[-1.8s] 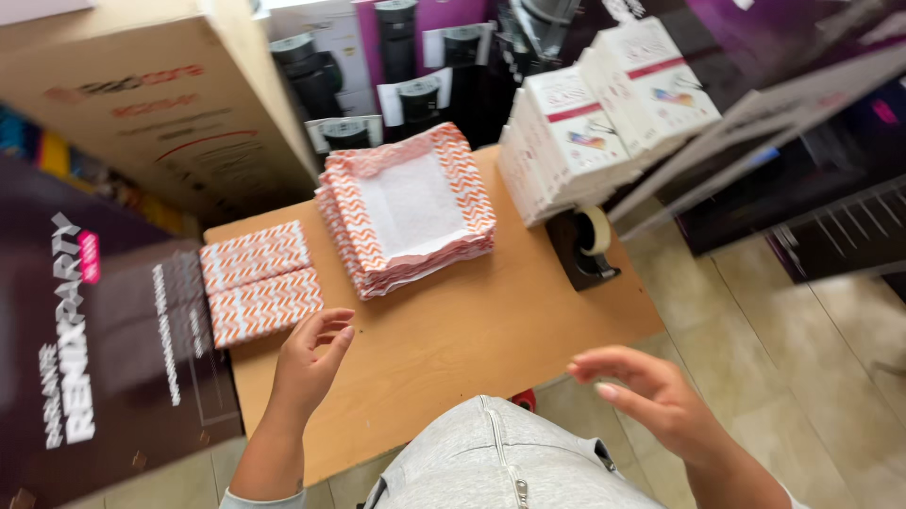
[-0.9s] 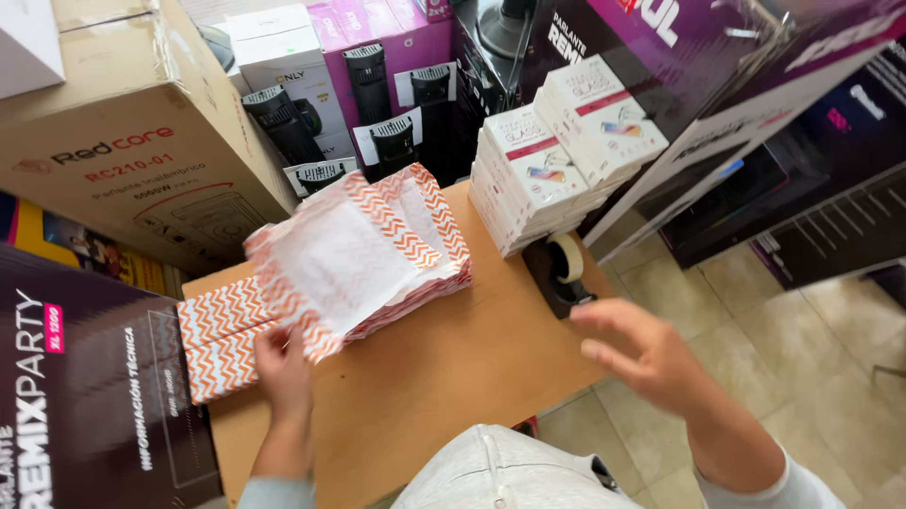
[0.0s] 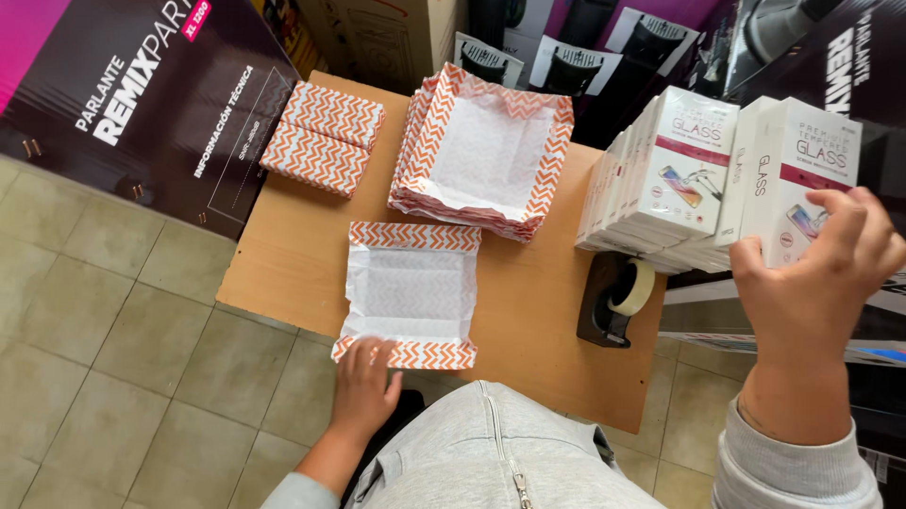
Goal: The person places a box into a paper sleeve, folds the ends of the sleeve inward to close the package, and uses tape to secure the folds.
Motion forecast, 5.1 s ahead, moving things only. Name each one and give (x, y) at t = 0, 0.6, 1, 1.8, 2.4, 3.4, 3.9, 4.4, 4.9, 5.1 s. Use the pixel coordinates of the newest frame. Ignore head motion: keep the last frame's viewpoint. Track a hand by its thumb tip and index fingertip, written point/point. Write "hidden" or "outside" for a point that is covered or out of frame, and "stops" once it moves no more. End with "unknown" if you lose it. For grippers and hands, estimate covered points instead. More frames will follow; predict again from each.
orange chevron wrapping paper: (411, 294) (460, 312) (451, 306) (452, 309) (458, 312) (466, 317) stops
white tempered glass screen protector box: (810, 184) (447, 306) (449, 330) (448, 320) (455, 322) (470, 325) stops
left hand: (399, 373)/(395, 342) (437, 372)/(446, 364) (434, 359)/(432, 356) (419, 344)/(420, 308) (417, 343)/(424, 309) (436, 340)/(441, 309) stops
right hand: (760, 244)/(817, 200) (477, 356)/(451, 296) (481, 360)/(455, 308) (492, 357)/(483, 300) (497, 341)/(507, 333) (462, 393)/(454, 360) (536, 381)/(539, 349) (516, 376)/(518, 375) stops

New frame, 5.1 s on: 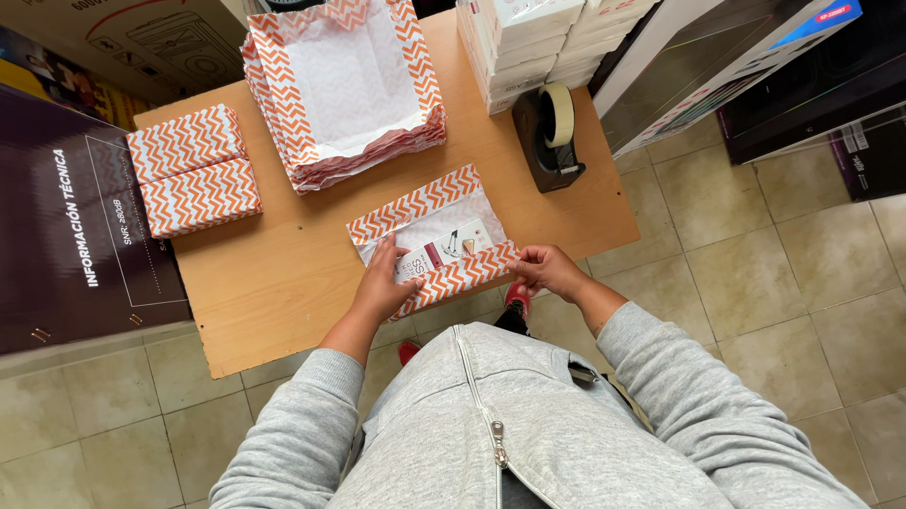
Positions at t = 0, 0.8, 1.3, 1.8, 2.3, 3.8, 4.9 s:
right hand: (507, 264)/(515, 268) (518, 260)/(515, 260) (573, 175)/(589, 154) (572, 155)/(574, 161) (561, 194)/(567, 198) (529, 197)/(551, 196) (525, 231)/(524, 237)

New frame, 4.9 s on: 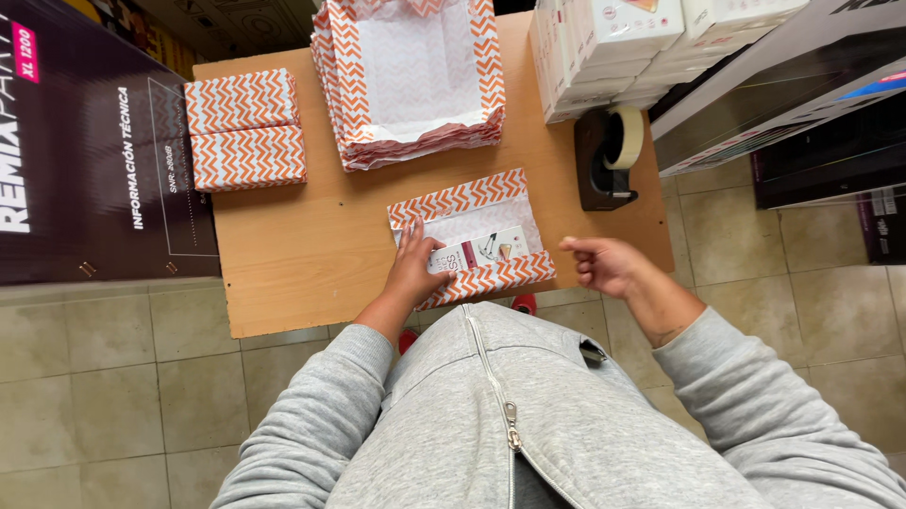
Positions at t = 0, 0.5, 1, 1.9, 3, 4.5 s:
orange chevron wrapping paper: (470, 236) (469, 235) (467, 234) (469, 236) (466, 241) (475, 277)
left hand: (453, 275)/(444, 248) (454, 276)/(444, 248) (453, 272)/(443, 246) (456, 277)/(446, 248) (457, 242)/(462, 214) (467, 282)/(462, 283)
right hand: (564, 242)/(562, 248) (471, 265)/(478, 265) (469, 263)/(478, 266) (474, 271)/(491, 260) (502, 296)/(466, 257) (501, 304)/(472, 253)

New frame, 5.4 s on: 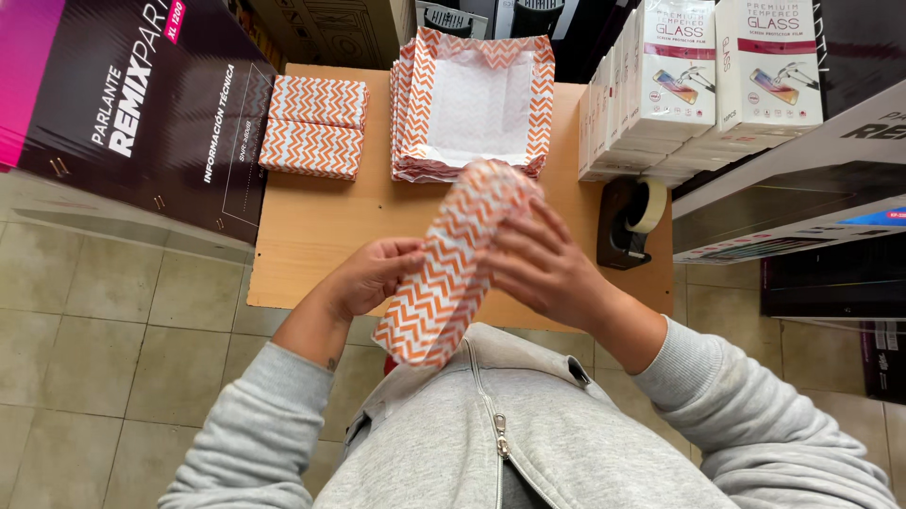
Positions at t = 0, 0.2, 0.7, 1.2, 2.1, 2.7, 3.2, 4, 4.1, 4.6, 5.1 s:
orange chevron wrapping paper: (453, 266) (433, 236) (420, 240) (421, 253) (451, 258) (422, 228) (411, 231) (412, 229) (407, 223) (475, 279) (482, 293)
piece of clear tape: hidden hidden hidden hidden hidden (535, 249) (490, 253) (490, 261) (492, 270) (514, 299) (511, 298)
left hand: (430, 260)/(442, 251) (403, 241)/(412, 233) (396, 244)/(394, 252) (383, 258)/(391, 261) (408, 263)/(422, 261) (408, 284)/(404, 258) (420, 305)/(403, 259) (421, 317)/(402, 271) (409, 302)/(396, 260) (431, 304)/(448, 276) (449, 297)/(465, 280)
right hand: (488, 281)/(474, 259) (492, 251)/(504, 206) (458, 258)/(458, 234) (658, 251)/(659, 257) (630, 274)/(622, 278) (531, 250)/(525, 259) (493, 249)/(497, 264) (495, 252)/(533, 283) (489, 269)/(531, 281) (503, 252)/(550, 272) (527, 299)/(539, 285)

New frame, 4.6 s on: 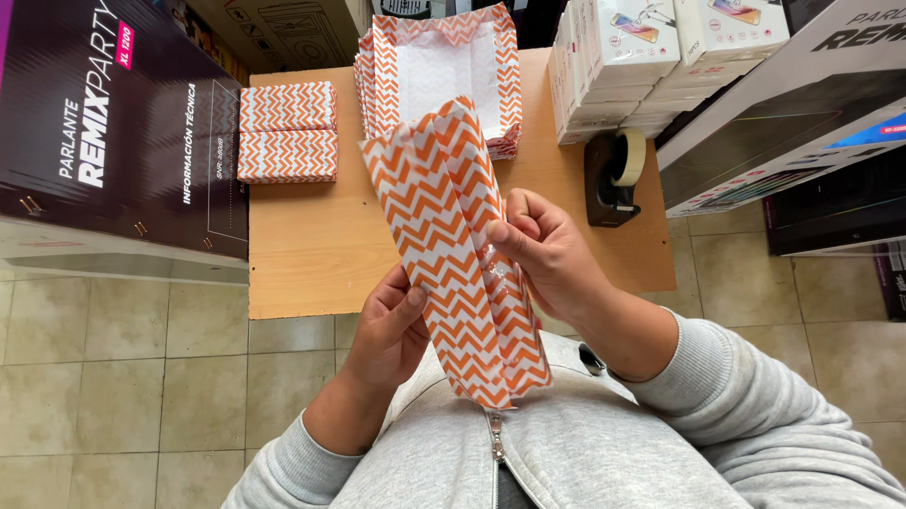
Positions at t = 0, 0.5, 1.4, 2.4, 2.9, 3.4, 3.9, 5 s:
orange chevron wrapping paper: (457, 254) (469, 270) (447, 259) (413, 212) (416, 206) (424, 202) (409, 207) (453, 259)
left hand: (420, 288)/(434, 258) (437, 278)/(452, 260) (429, 264)/(420, 260) (430, 256)/(396, 250) (441, 263)/(402, 251) (443, 266)/(404, 253) (424, 257)/(394, 245) (423, 253)/(421, 258)
right hand: (476, 221)/(528, 235) (514, 268)/(525, 253) (630, 192)/(625, 193) (477, 223)/(465, 224) (467, 226)/(463, 230) (451, 222)/(457, 238) (468, 282)/(465, 289) (624, 194)/(646, 190)

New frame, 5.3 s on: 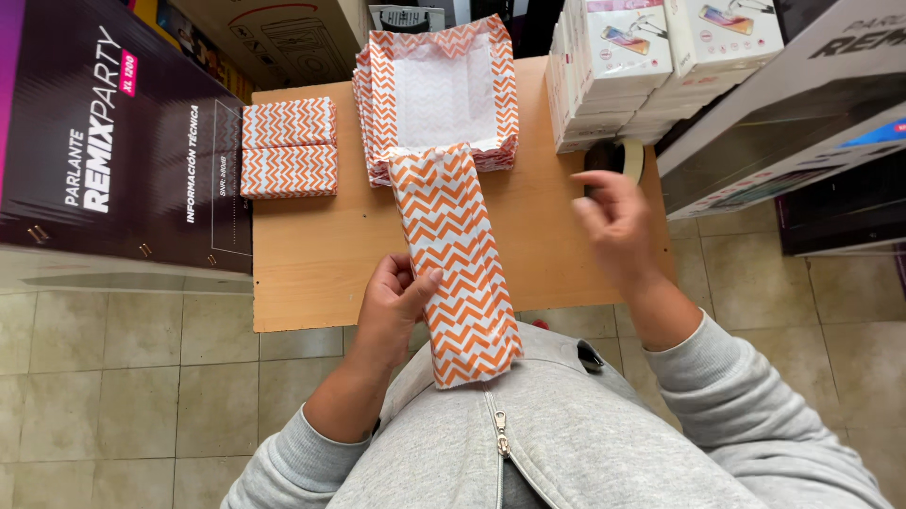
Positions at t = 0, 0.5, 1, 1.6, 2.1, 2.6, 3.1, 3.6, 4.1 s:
orange chevron wrapping paper: (454, 266) (438, 236) (437, 232) (437, 219) (441, 216) (446, 213) (451, 212) (433, 219) (425, 242)
left hand: (438, 269)/(426, 264) (448, 280)/(414, 266) (442, 280)/(410, 262) (448, 276)/(414, 258) (447, 277)/(415, 259) (451, 277)/(416, 260) (454, 281)/(420, 263) (444, 274)/(416, 255) (407, 261)/(397, 253)
right hand: (577, 202)/(576, 178) (487, 226)/(476, 183) (471, 241)/(477, 231) (476, 225)/(485, 209) (484, 225)/(494, 211) (487, 226)/(491, 207) (487, 229)/(491, 217) (480, 252)/(483, 251) (626, 196)/(651, 203)

